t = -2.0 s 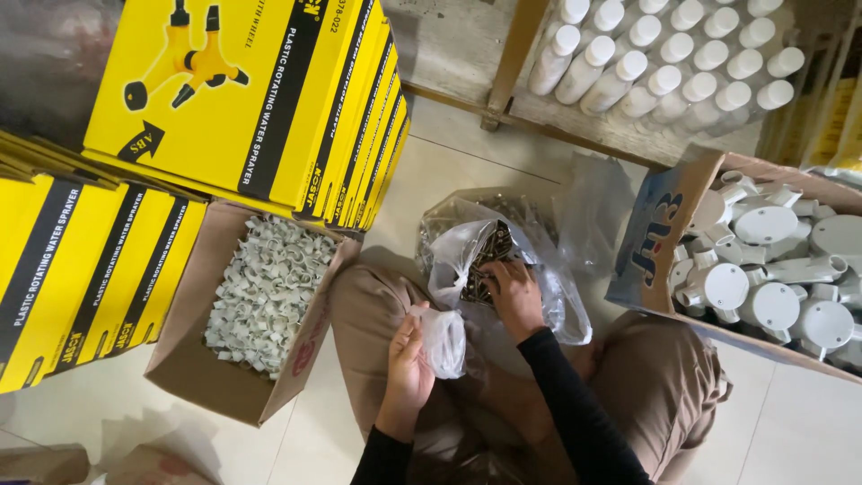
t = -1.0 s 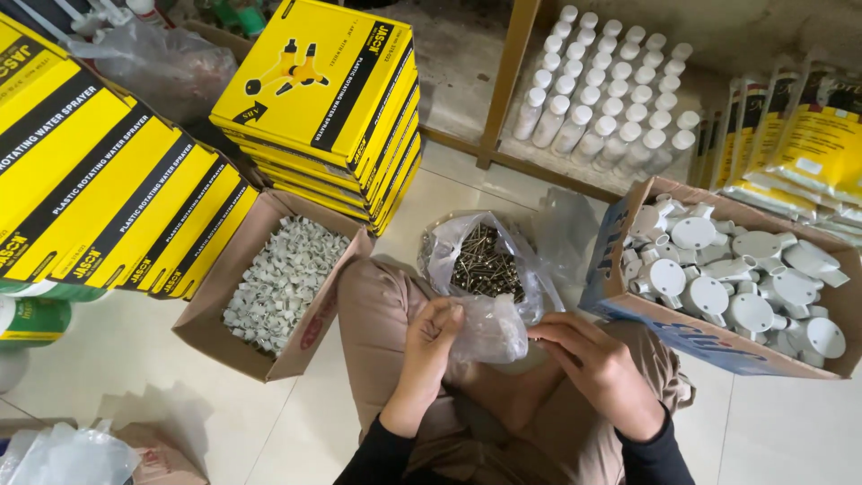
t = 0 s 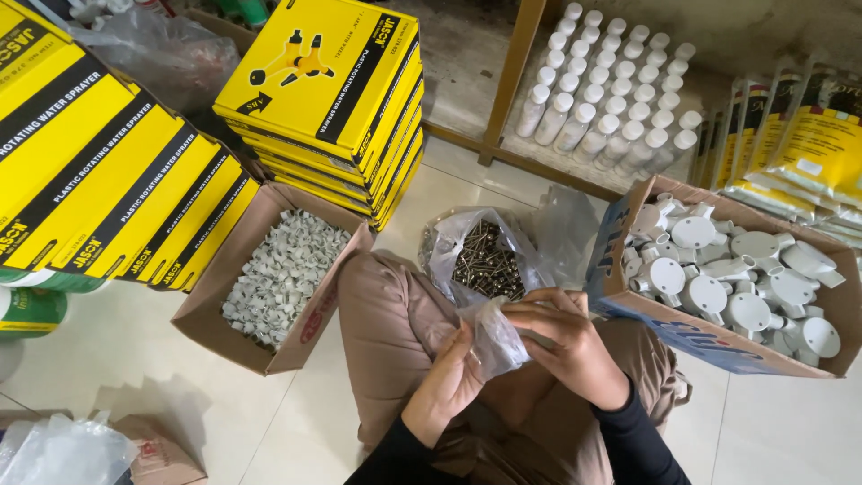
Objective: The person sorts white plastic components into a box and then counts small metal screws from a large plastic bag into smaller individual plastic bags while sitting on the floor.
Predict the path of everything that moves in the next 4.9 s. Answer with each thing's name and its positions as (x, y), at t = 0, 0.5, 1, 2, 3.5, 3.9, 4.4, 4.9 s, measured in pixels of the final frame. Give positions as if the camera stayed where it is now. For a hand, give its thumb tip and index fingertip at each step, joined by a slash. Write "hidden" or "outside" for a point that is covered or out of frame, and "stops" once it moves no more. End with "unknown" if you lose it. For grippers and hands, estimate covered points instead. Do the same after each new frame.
small clear plastic bag: (493, 339) (457, 314) (462, 302) (503, 322) (503, 331) (495, 320) (458, 323) (461, 329)
left hand: (468, 324)/(491, 317) (456, 299)/(463, 296) (455, 295)/(455, 293) (483, 313)/(485, 296) (472, 334)/(470, 323) (457, 306)/(474, 289) (451, 309)/(449, 294) (457, 307)/(459, 297)
right hand: (519, 335)/(506, 319) (533, 267)/(521, 258) (484, 287)/(487, 275) (549, 321)/(548, 307) (540, 349)/(542, 349) (543, 330)/(532, 334) (542, 280)/(536, 270) (502, 294)/(501, 276)

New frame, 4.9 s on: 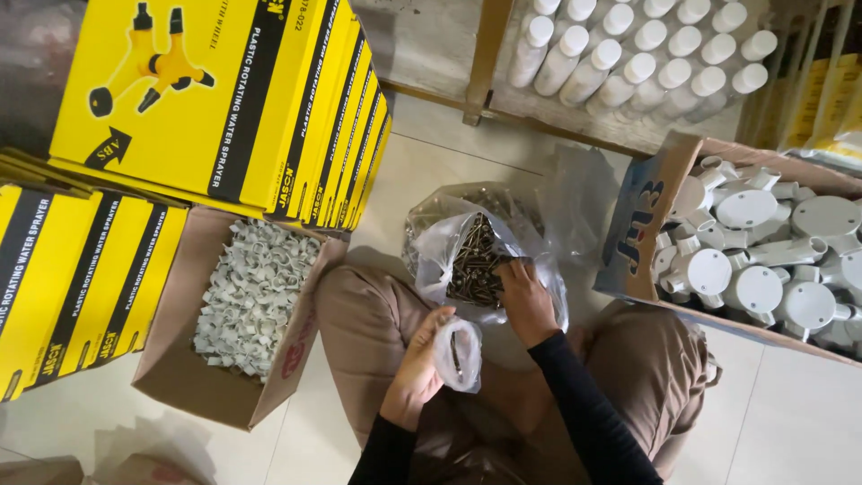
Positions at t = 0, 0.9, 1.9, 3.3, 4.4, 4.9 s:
small clear plastic bag: (458, 354) (461, 342) (520, 437) (522, 419) (488, 369) (453, 352)
pinch of metal screws: hidden (526, 303) (580, 460) hidden hidden hidden
left hand: (450, 328)/(452, 313) (443, 352)/(448, 309) (506, 425)/(510, 399) (510, 410)/(514, 390) (475, 395)/(479, 361) (460, 364)/(454, 362)
right hand: (502, 297)/(500, 277) (519, 304)/(520, 291) outside/(551, 455) (560, 450)/(542, 449) (578, 353)/(551, 335) (520, 302)/(510, 297)

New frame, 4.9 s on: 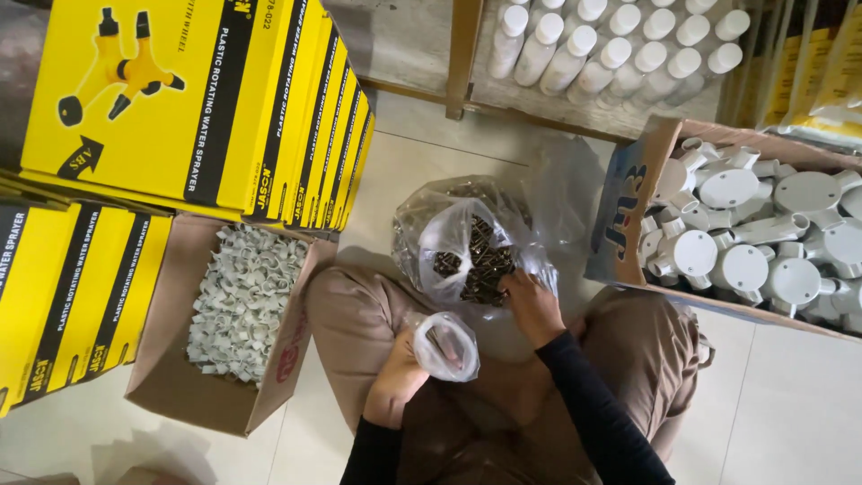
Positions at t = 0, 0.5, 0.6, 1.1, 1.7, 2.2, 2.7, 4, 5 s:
small clear plastic bag: (446, 348) (456, 318) (455, 320) (480, 362) (502, 397) (498, 427) (499, 435) (499, 440) (501, 419)
pinch of metal screws: hidden (508, 297) (518, 300) (569, 338) (579, 445) (540, 455) (545, 468) hidden hidden
left hand: (453, 359)/(448, 358) (437, 334)/(442, 323) (438, 324)/(445, 319) (464, 365)/(452, 325) (477, 405)/(475, 362) (476, 408)/(470, 364) (483, 409)/(478, 366) (478, 421)/(473, 366) (464, 398)/(473, 362)
right hand: (513, 295)/(503, 291) (503, 306)/(504, 293) (510, 304)/(511, 294) (570, 352)/(566, 335) (591, 462)/(600, 450) (546, 466)/(531, 447) (541, 483)/(524, 460) outside/(562, 481) (532, 462)/(541, 420)

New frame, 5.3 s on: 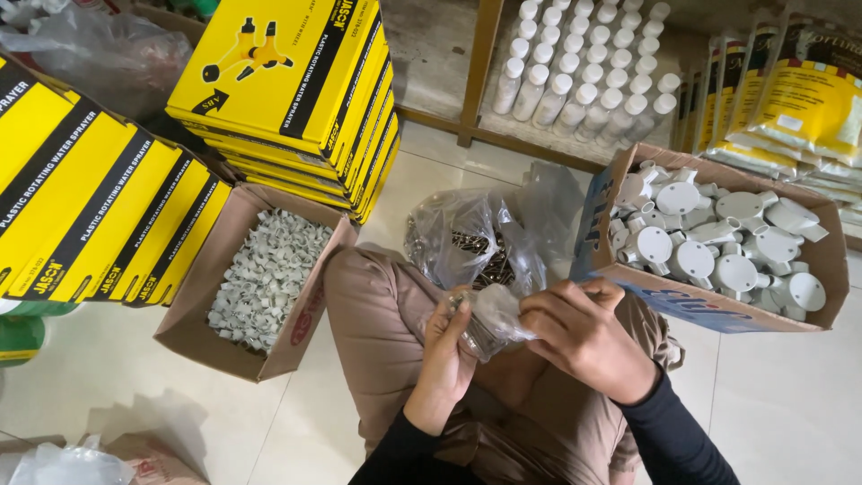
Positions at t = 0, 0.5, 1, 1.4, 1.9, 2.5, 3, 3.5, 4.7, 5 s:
small clear plastic bag: (490, 321) (503, 322) (450, 335) (449, 328) (458, 320) (472, 316) (507, 332) (512, 340) (507, 342) (516, 340)
pinch of metal screws: hidden hidden hidden hidden hidden (560, 251) (551, 309) hidden hidden hidden
left hand: (466, 305)/(469, 291) (476, 308)/(488, 291) (448, 329)/(451, 315) (452, 324)/(442, 306) (452, 323)/(445, 299) (453, 302)/(458, 282) (481, 313)/(484, 294) (490, 330)/(489, 302) (494, 335)/(498, 302) (513, 354)/(511, 312)
right hand: (525, 344)/(525, 332) (521, 341)/(536, 339) (534, 250)/(530, 236) (497, 262)/(503, 236) (507, 252)/(494, 240) (570, 252)/(566, 241) (547, 328)/(534, 308) (542, 331)/(513, 300) (521, 325)/(498, 300) (527, 322)/(492, 306)

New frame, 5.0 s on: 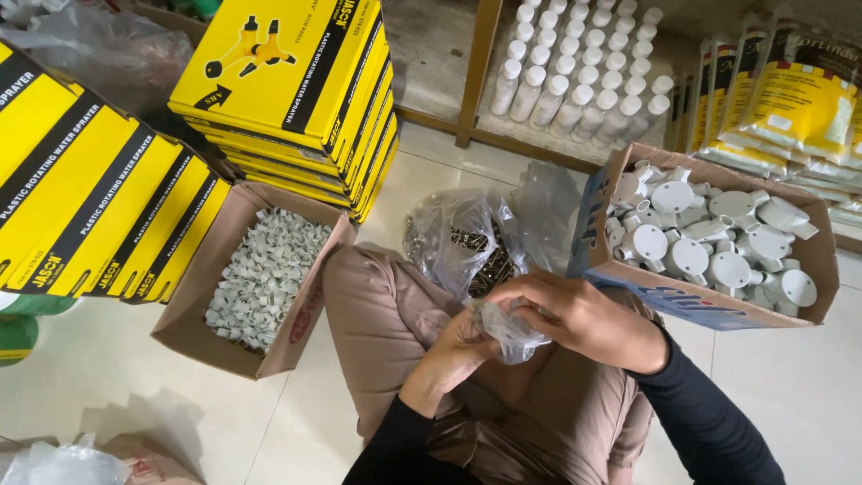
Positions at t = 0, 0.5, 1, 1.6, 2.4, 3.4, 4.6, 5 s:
small clear plastic bag: (509, 331) (475, 315) (458, 325) (468, 299) (472, 302) (483, 320) (483, 320) (490, 321)
pinch of metal screws: hidden hidden hidden (505, 267) (533, 253) (519, 310) (509, 311) hidden
left hand: (507, 347)/(505, 306) (465, 341)/(470, 292) (457, 337)/(465, 297) (458, 307)/(475, 279) (449, 301)/(455, 286) (474, 313)/(471, 294) (471, 310)/(479, 297) (469, 308)/(479, 295)
right hand: (520, 311)/(485, 295) (539, 261)/(524, 235) (526, 269)/(512, 248) (501, 267)/(505, 258) (540, 250)/(530, 242) (525, 319)/(521, 304) (523, 333)/(518, 320) (549, 315)/(542, 314)

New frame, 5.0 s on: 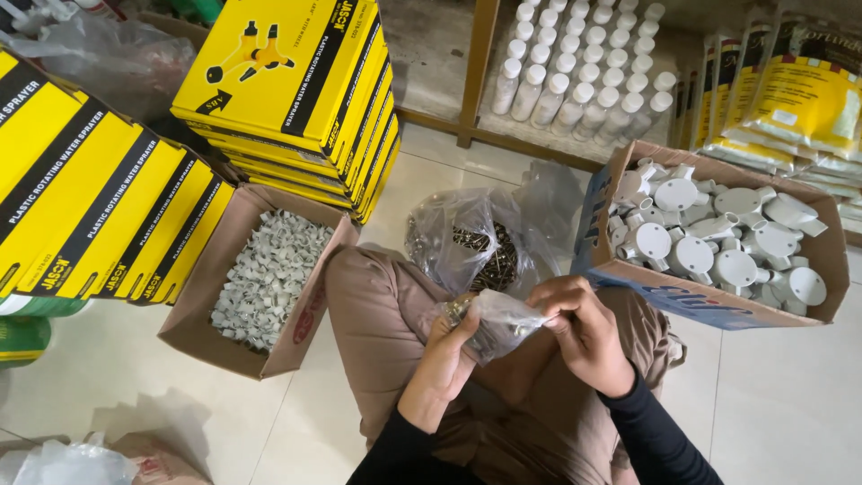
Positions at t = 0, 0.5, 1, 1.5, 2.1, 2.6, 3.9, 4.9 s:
small clear plastic bag: (494, 325) (493, 327) (489, 331) (484, 315) (476, 297) (483, 290) (461, 304) (490, 321)
left hand: (473, 311)/(483, 298) (473, 317)/(485, 300) (476, 320)/(487, 304) (469, 327)/(481, 290) (468, 303)/(472, 263) (474, 294)/(478, 261) (446, 316)/(447, 274) (470, 332)/(467, 276)
right hand: (553, 318)/(546, 317) (543, 317)/(540, 325) (516, 328)/(514, 329) (553, 274)/(545, 270) (509, 273)/(501, 246) (498, 278)/(505, 263) (503, 270)/(500, 262) (529, 315)/(501, 277)

